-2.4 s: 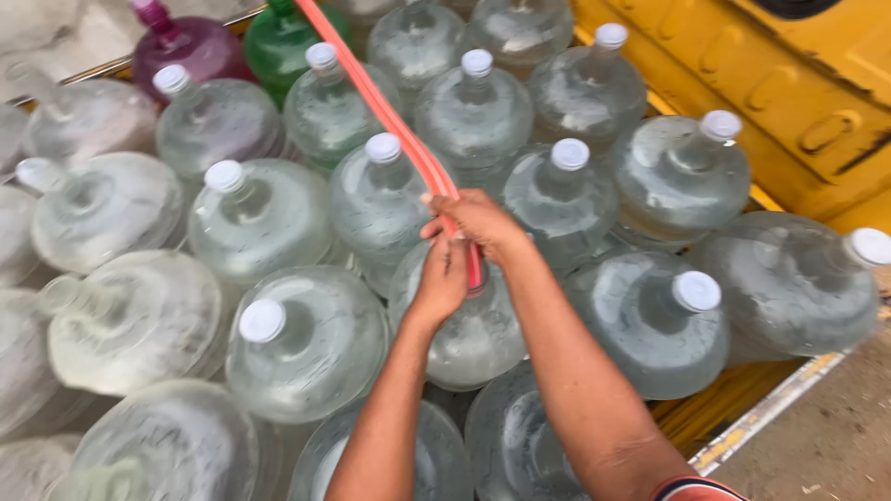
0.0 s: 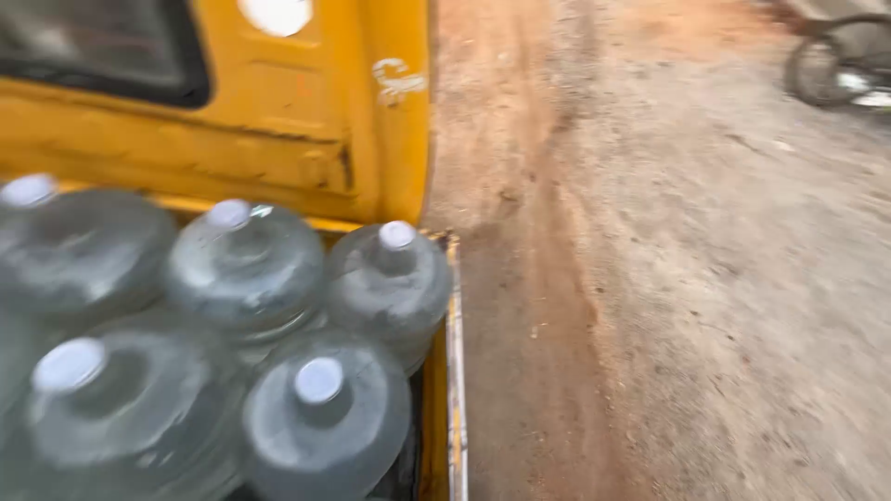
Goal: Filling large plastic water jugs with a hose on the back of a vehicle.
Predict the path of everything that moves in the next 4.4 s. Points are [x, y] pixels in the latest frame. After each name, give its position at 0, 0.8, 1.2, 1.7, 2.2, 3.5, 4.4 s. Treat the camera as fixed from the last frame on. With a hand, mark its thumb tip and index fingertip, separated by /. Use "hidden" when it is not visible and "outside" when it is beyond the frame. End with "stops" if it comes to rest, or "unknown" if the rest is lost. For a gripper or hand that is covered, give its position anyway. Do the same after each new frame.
red hose with white stripes: hidden outside outside outside [46, 498] outside outside
left hand: [86, 473]/[120, 445] outside outside outside outside/[107, 496] unknown
right hand: [64, 411]/[73, 420] outside outside outside [5, 488]/[35, 492] outside outside

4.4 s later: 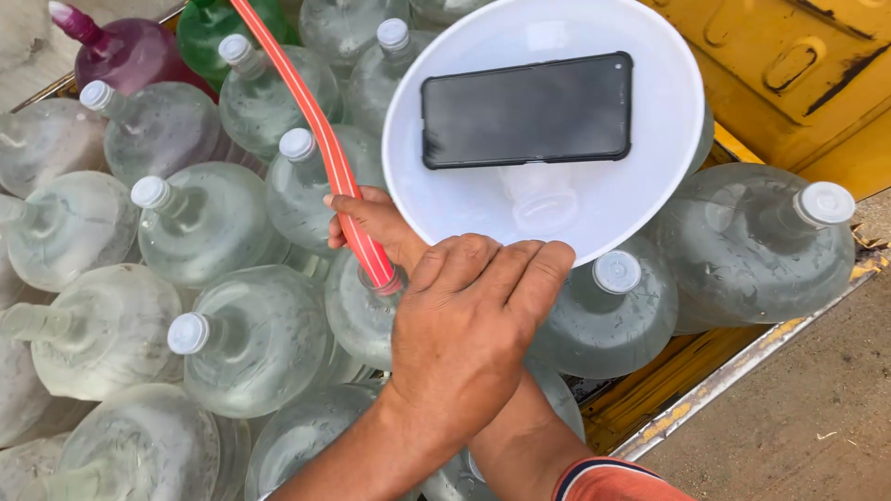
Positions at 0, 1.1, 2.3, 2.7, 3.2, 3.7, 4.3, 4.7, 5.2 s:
red hose with white stripes: [329, 146] [333, 181] [347, 192] [364, 185] [371, 186] [432, 225] [434, 224] [371, 178] [355, 186]
white funnel holding a black phone: [540, 128] [581, 205] stops
left hand: [530, 295]/[556, 244] [350, 284]/[327, 275] [398, 268]/[393, 250] [420, 265]/[408, 240] [425, 267]/[417, 240] [431, 258]/[424, 233] [428, 258]/[422, 233] [427, 264]/[420, 239] [417, 270]/[409, 247]
right hand: [328, 198]/[327, 205] [325, 209]/[331, 211] [331, 204]/[343, 212] [359, 200]/[370, 206] [374, 196]/[382, 203] [430, 174]/[425, 183] [437, 175]/[430, 181] [382, 182]/[394, 195] [355, 199]/[365, 207]

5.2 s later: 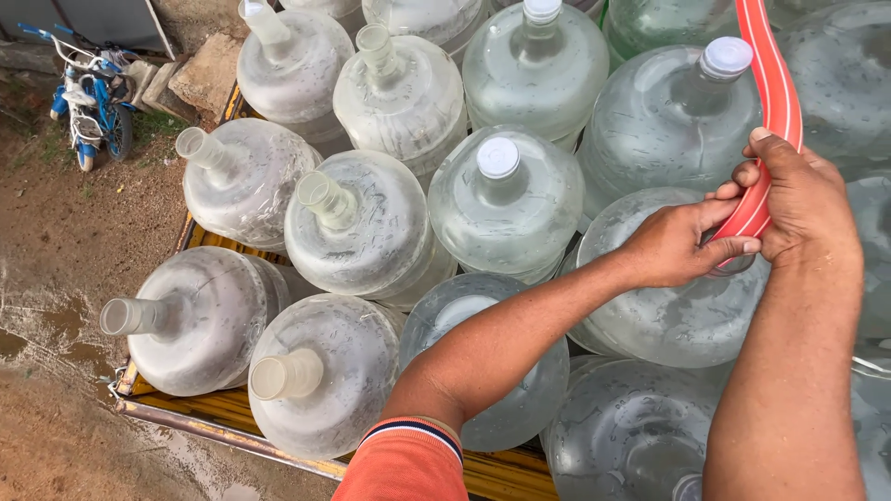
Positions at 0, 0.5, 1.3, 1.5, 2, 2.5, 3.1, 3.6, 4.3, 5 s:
right hand: [760, 131]/[754, 148] [759, 131]/[753, 145] [757, 131]/[750, 149] [756, 131]/[749, 148] [759, 130]/[750, 148] [762, 130]/[758, 146] [756, 128]/[744, 146] [738, 133]/[735, 143] [742, 125]/[739, 138] [749, 131]/[744, 144]

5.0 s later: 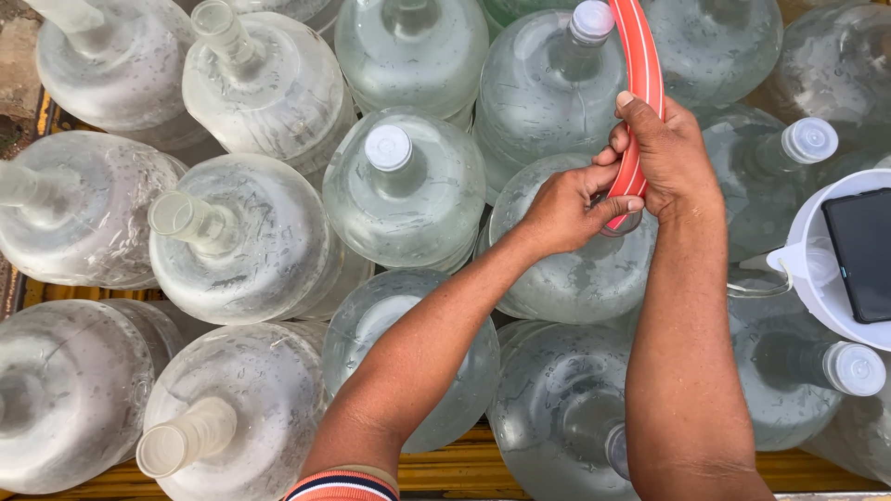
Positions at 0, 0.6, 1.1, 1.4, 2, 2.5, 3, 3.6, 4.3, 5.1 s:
red hose with white stripes: [645, 84] [654, 89] [656, 82] [657, 74] [662, 70] [659, 77] stops
right hand: [623, 96]/[620, 108] [633, 97]/[627, 108] [634, 101]/[627, 107] [633, 91]/[625, 100] [638, 90]/[629, 98] [638, 88]/[628, 97] [635, 90]/[625, 96] [643, 93]/[637, 111] [644, 91]/[633, 121] [647, 93]/[637, 122]

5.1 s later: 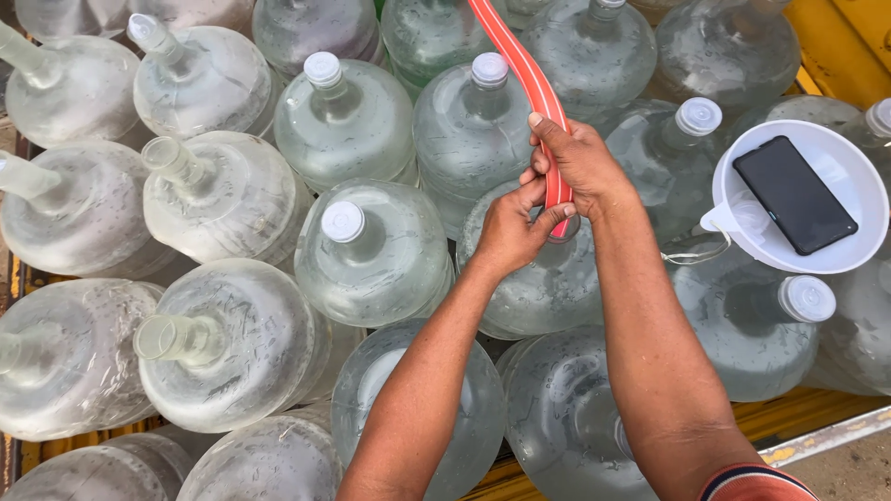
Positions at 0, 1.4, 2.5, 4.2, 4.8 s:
red hose with white stripes: [544, 104] [523, 42] [242, 131] [456, 186] [456, 186]
white funnel holding a black phone: [798, 196] [798, 196] [798, 196] [798, 196] outside
left hand: [572, 212]/[566, 186] [582, 208]/[573, 195] [215, 339]/[181, 319] unknown
right hand: [535, 115]/[537, 139] [541, 114]/[541, 119] [172, 270]/[192, 258] [700, 394]/[696, 383] [836, 270]/[828, 261]

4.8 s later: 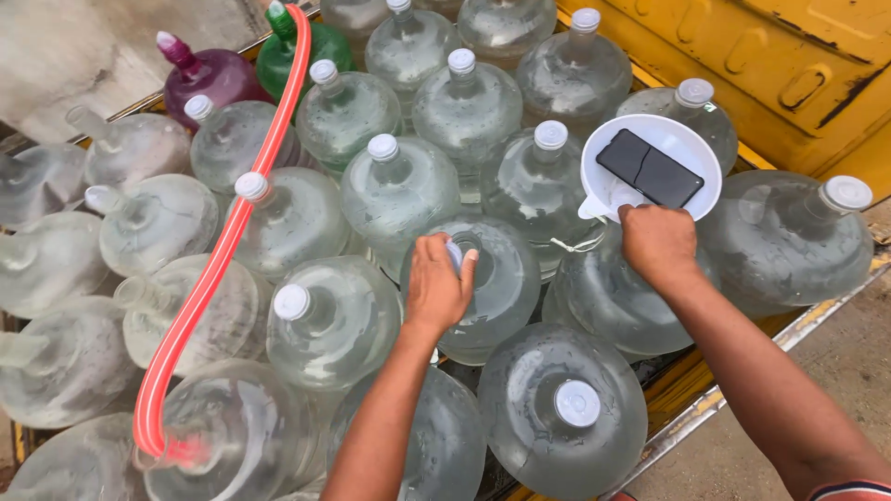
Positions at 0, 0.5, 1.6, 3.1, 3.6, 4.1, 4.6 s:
red hose with white stripes: [230, 237] [230, 237] [157, 297] outside outside [15, 462] [13, 463]
white funnel holding a black phone: [650, 170] [635, 210] [442, 364] hidden [382, 404] stops
left hand: [468, 257]/[438, 238] [488, 241]/[467, 231] [188, 368]/[123, 349] [150, 444]/[113, 449] [79, 420]/[87, 406] [103, 392]/[143, 391] [114, 385]/[155, 389]
right hand: [634, 230]/[628, 225] [682, 295]/[677, 287] [538, 400]/[501, 392] outside [84, 364]/[109, 350] outside outside

